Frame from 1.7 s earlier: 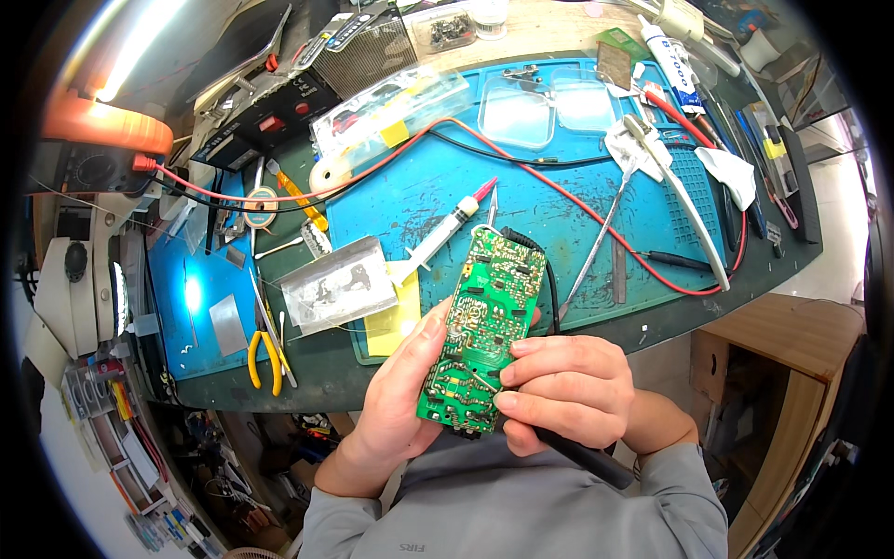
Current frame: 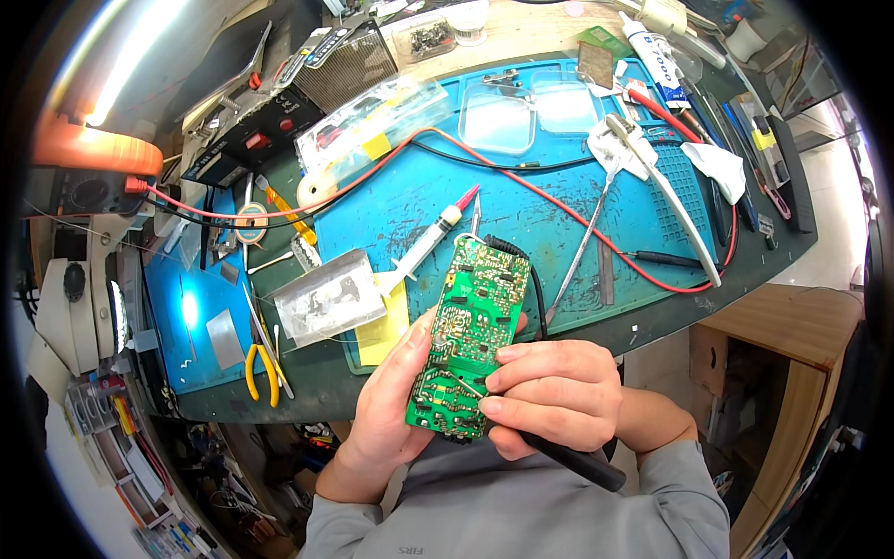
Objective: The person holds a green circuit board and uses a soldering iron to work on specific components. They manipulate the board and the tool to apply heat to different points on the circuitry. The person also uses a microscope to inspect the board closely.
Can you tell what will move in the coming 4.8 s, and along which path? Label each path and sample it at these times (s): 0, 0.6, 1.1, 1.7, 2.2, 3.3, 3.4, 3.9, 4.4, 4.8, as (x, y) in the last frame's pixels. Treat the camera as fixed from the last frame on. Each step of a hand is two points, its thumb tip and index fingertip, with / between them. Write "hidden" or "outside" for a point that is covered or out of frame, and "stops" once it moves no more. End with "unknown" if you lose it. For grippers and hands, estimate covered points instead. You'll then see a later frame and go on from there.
green circuit board with cable: hidden (469, 338) (477, 343) (463, 342) (456, 369) (473, 440) (447, 436) (269, 473) (254, 492) (245, 484)
black-handled soldering tool: (550, 444) (550, 444) (620, 383) (747, 292) (755, 286) (746, 176) hidden hidden hidden hidden
right hand: (488, 428)/(490, 399) (490, 429)/(492, 399) (584, 432)/(612, 351) (724, 303)/(748, 280) (746, 286)/(754, 246) (761, 176)/(750, 153) (756, 171)/(738, 144) (565, 356)/(530, 347) (201, 345)/(196, 339) (200, 352)/(196, 348)

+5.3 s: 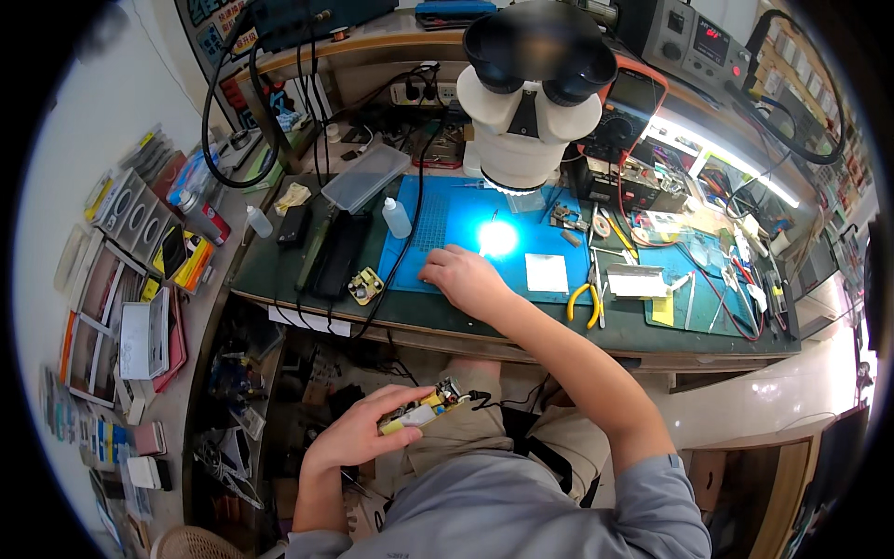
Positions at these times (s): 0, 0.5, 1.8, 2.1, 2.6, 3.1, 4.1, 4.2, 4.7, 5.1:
green circuit board with cable: (422, 407) (413, 350) (470, 255) (472, 251) (471, 260) (472, 260) (470, 262) (470, 262) (474, 257) (477, 255)
left hand: (419, 437)/(430, 389) (410, 382)/(417, 331) (452, 282)/(453, 233) (453, 277)/(452, 241) (461, 278)/(449, 242) (452, 284)/(454, 247) (456, 282)/(452, 246) (457, 282)/(452, 246) (456, 281)/(453, 241) (450, 276)/(462, 245)
right hand: (435, 284)/(426, 278) (482, 265)/(479, 259) (556, 248)/(554, 244) (554, 248)/(557, 243) (491, 269)/(497, 245) (489, 281)/(489, 236) (490, 282)/(492, 239) (490, 282)/(493, 238) (491, 283)/(491, 238) (599, 326)/(602, 310)

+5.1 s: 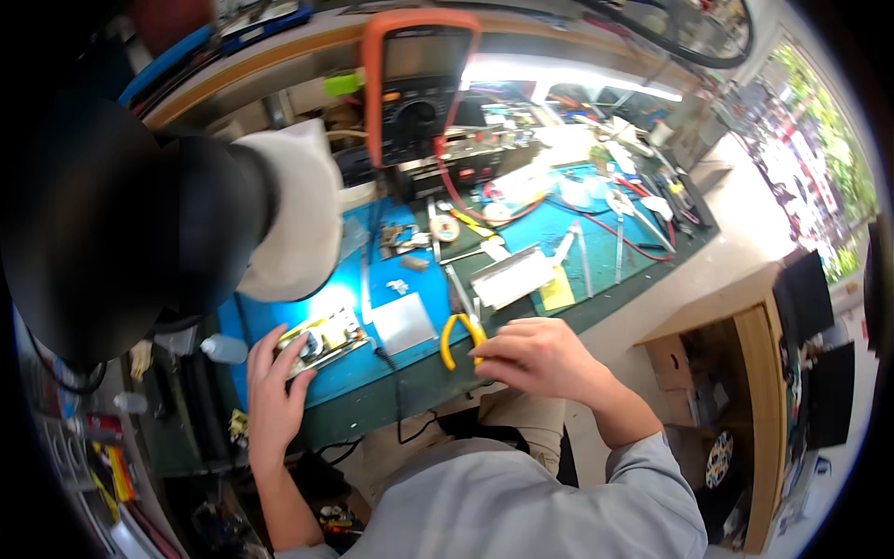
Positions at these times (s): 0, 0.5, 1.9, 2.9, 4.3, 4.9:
green circuit board with cable: (321, 340) (310, 348) (315, 349) (319, 345) (306, 348) (280, 376)
right hand: (486, 365)/(480, 345) (625, 257)/(631, 260) (352, 359)/(352, 355) (362, 338)/(357, 337) (357, 348)/(352, 346) (338, 368)/(333, 370)

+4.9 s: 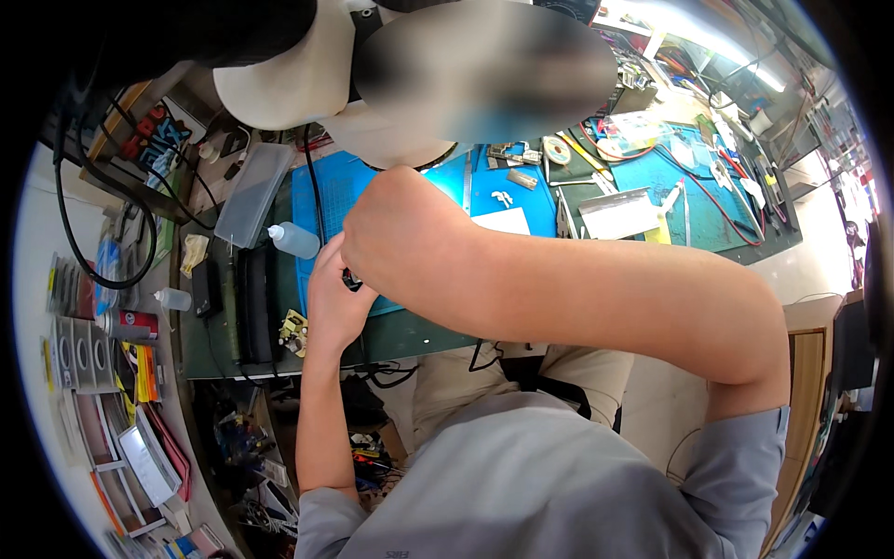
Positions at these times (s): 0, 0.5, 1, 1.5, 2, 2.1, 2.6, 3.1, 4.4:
green circuit board with cable: (352, 278) (377, 252) (424, 259) stops
left hand: (385, 272)/(371, 247) (387, 273)/(376, 237) (423, 293)/(386, 249) stops
right hand: (429, 267)/(424, 267) (442, 298)/(431, 290) (475, 334)/(458, 298) (472, 340)/(442, 279) (462, 350)/(438, 297) (460, 348)/(436, 289) (464, 338)/(443, 282) (466, 348)/(440, 287) (446, 317)/(454, 315)

